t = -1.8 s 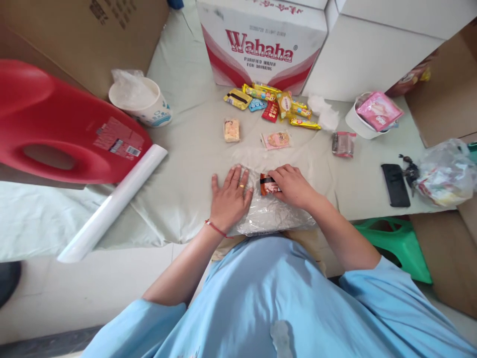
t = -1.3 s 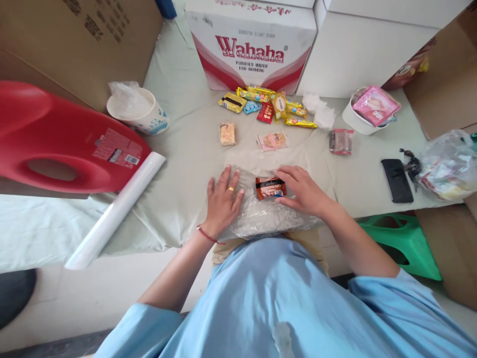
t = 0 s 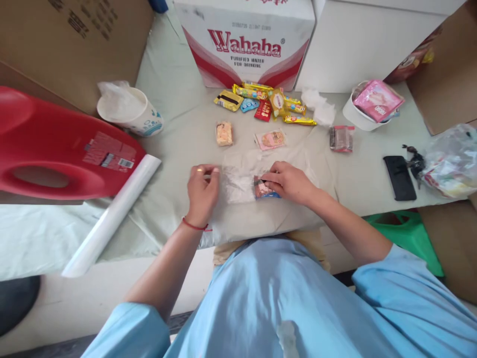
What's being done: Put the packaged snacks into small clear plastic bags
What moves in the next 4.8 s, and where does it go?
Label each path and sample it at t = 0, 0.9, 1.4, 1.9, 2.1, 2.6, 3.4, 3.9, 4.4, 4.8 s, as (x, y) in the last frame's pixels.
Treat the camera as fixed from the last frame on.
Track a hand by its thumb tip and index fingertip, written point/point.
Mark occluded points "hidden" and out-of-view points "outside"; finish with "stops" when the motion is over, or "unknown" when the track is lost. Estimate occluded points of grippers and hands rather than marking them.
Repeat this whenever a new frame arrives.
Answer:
red and blue snack packet: (267, 188) (271, 185) (265, 187) (263, 188) (267, 187) (270, 185) (258, 178) (283, 179) (318, 141) (323, 134)
clear plastic wrap sheet: (261, 183) (270, 178) (268, 184) (272, 186) (274, 184) (277, 185) (258, 174) (287, 179) (319, 145) (327, 138)
left hand: (215, 171)/(216, 172) (264, 192)/(274, 185) (244, 198)/(256, 195) (247, 189)/(240, 192) (261, 186)/(261, 190) (271, 199)/(277, 188) (250, 219)/(257, 213) (268, 185)/(268, 178) (275, 161)/(277, 164) (275, 166)/(279, 169)
right hand: (269, 183)/(261, 180) (265, 159)/(263, 158) (276, 195)/(257, 191) (272, 196)/(254, 194) (273, 198)/(259, 196) (295, 187)/(295, 175) (250, 192)/(251, 181) (296, 174)/(291, 171) (325, 138)/(319, 138) (336, 119)/(331, 119)

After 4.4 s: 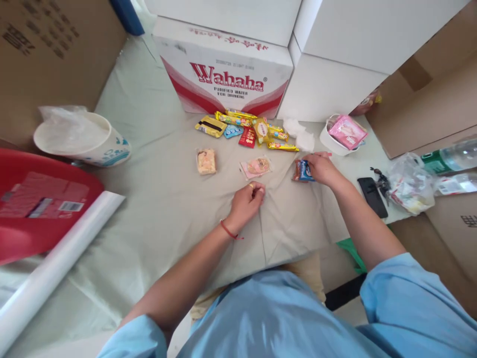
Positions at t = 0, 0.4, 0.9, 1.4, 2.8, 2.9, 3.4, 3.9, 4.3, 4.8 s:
clear plastic wrap sheet: (306, 141) (306, 141) (303, 138) (289, 141) (275, 187) (274, 191) (267, 190) (273, 188) (268, 188) (268, 197)
left hand: (263, 190)/(265, 192) (263, 195)/(267, 197) (262, 195)/(267, 197) (264, 192)/(264, 195) (264, 193)/(259, 194) (262, 195)/(258, 196) (265, 198)/(263, 199) (265, 195)/(264, 196) (270, 197)/(264, 188) (252, 180)/(258, 186)
right hand: (308, 163)/(302, 162) (316, 147)/(312, 146) (310, 133)/(309, 128) (288, 140)/(284, 134) (299, 179)/(300, 176) (291, 177)/(293, 171) (273, 180)/(276, 184) (284, 180)/(286, 184) (284, 186)/(280, 186) (294, 190)/(286, 192)

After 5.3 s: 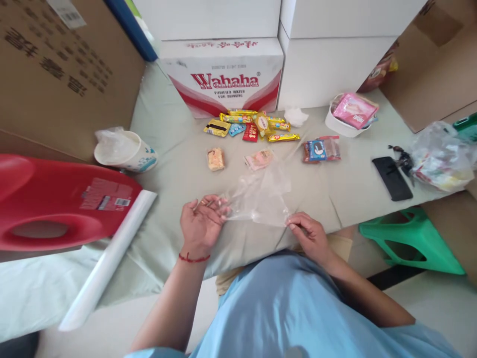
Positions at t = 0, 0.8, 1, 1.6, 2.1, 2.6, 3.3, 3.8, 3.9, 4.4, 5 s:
clear plastic wrap sheet: (261, 199) (270, 211) (261, 212) (240, 212) (265, 206) (257, 208) (263, 204) (260, 213) (259, 214) (258, 210) (255, 194)
yellow cake packet: (262, 123) (262, 123) (262, 123) (262, 123) (262, 123) (262, 123) (259, 138) (249, 202) (248, 201) (254, 196) (254, 196)
left hand: (200, 191)/(218, 200) (264, 208)/(268, 218) (241, 208)/(250, 214) (224, 221)/(230, 210) (240, 212)/(238, 191) (237, 202)/(235, 181) (239, 203)/(236, 182) (237, 204)/(235, 182) (236, 203)/(233, 181) (237, 245)/(240, 215) (232, 220)/(234, 203)
right hand: (292, 225)/(286, 227) (290, 201)/(285, 195) (264, 187)/(267, 191) (248, 184)/(252, 189) (291, 176)/(287, 172) (281, 206)/(272, 203) (258, 152)/(257, 141) (260, 209)/(248, 198) (259, 206)/(246, 197) (289, 232)/(278, 212) (282, 190)/(279, 190)

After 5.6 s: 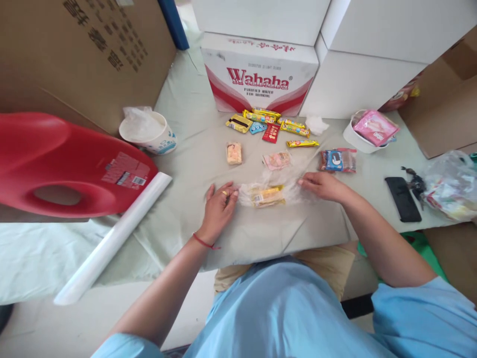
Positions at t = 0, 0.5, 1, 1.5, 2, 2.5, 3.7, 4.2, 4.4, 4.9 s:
clear plastic wrap sheet: (270, 190) (271, 190) (261, 189) (265, 193) (283, 187) (278, 193) (288, 187) (350, 191) (355, 187) (365, 179)
yellow cake packet: (268, 196) (268, 196) (268, 196) (257, 195) (271, 190) (272, 192) (287, 187) (349, 191) (354, 187) (364, 179)
left hand: (237, 193)/(239, 195) (232, 190)/(233, 194) (245, 182)/(230, 162) (233, 184)/(233, 183) (264, 196)/(273, 191) (265, 205)/(274, 193) (266, 211)/(261, 201) (299, 213)/(298, 207) (278, 189)/(276, 191) (276, 181)/(277, 180)
right hand: (297, 179)/(303, 186) (255, 173)/(256, 175) (250, 160)/(259, 169) (263, 210)/(251, 197) (277, 208)/(269, 206) (297, 197)/(296, 195) (291, 180)/(283, 180) (344, 194)/(341, 200) unknown

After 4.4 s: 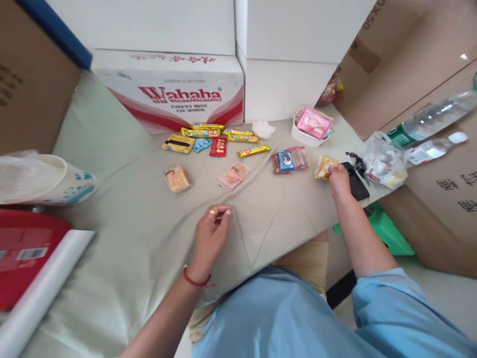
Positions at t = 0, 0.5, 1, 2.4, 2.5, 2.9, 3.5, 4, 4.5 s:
clear plastic wrap sheet: (306, 185) (313, 174) (320, 165) stops
yellow cake packet: (305, 185) (313, 174) (320, 165) stops
white paper bowl with blue pattern: (46, 183) (46, 183) (46, 183) (244, 228) (241, 231) (252, 228) (252, 228) (333, 198) hidden
crumpled wad of clear plastic: (24, 176) (24, 176) (24, 176) (236, 228) (235, 231) (268, 209) (263, 123) stops
folded clear plastic sheet: (263, 129) (263, 129) (255, 147) (256, 183) stops
small folded clear plastic sheets: hidden hidden (263, 151) (264, 192) stops
left hand: (232, 209)/(233, 210) (225, 202)/(229, 199) (202, 200)/(209, 201) (223, 253)/(229, 237) (221, 251)/(224, 232) (222, 245)/(231, 233) (193, 255)/(198, 242) (192, 257)/(194, 250) (193, 258)/(194, 253)

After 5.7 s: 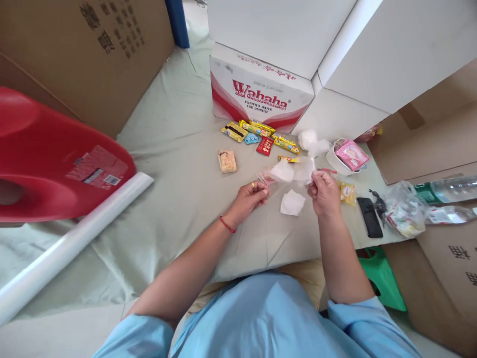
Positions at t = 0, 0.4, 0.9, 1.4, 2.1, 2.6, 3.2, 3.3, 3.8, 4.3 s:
folded clear plastic sheet: (284, 172) (267, 195) (225, 169) (240, 174) (266, 189) (280, 192) (270, 187) (265, 182) (264, 190) (274, 200)
small folded clear plastic sheets: (292, 203) (292, 203) (280, 196) (305, 158) (307, 167) stops
left hand: (270, 191)/(267, 194) (270, 192)/(269, 189) (228, 169)/(223, 171) (244, 175)/(242, 169) (269, 198)/(263, 183) (265, 188)/(260, 184) (254, 174)/(250, 180) (251, 171)/(245, 177) (257, 175)/(250, 181) (262, 191)/(258, 184)
right hand: (309, 172)/(311, 180) (285, 195)/(284, 203) (278, 192)/(279, 187) (306, 156)/(310, 154) (267, 191)/(268, 193) (296, 189)/(297, 189) (288, 194)/(291, 197) (289, 199)/(291, 202) (272, 177)/(274, 164) (284, 179)/(281, 179)

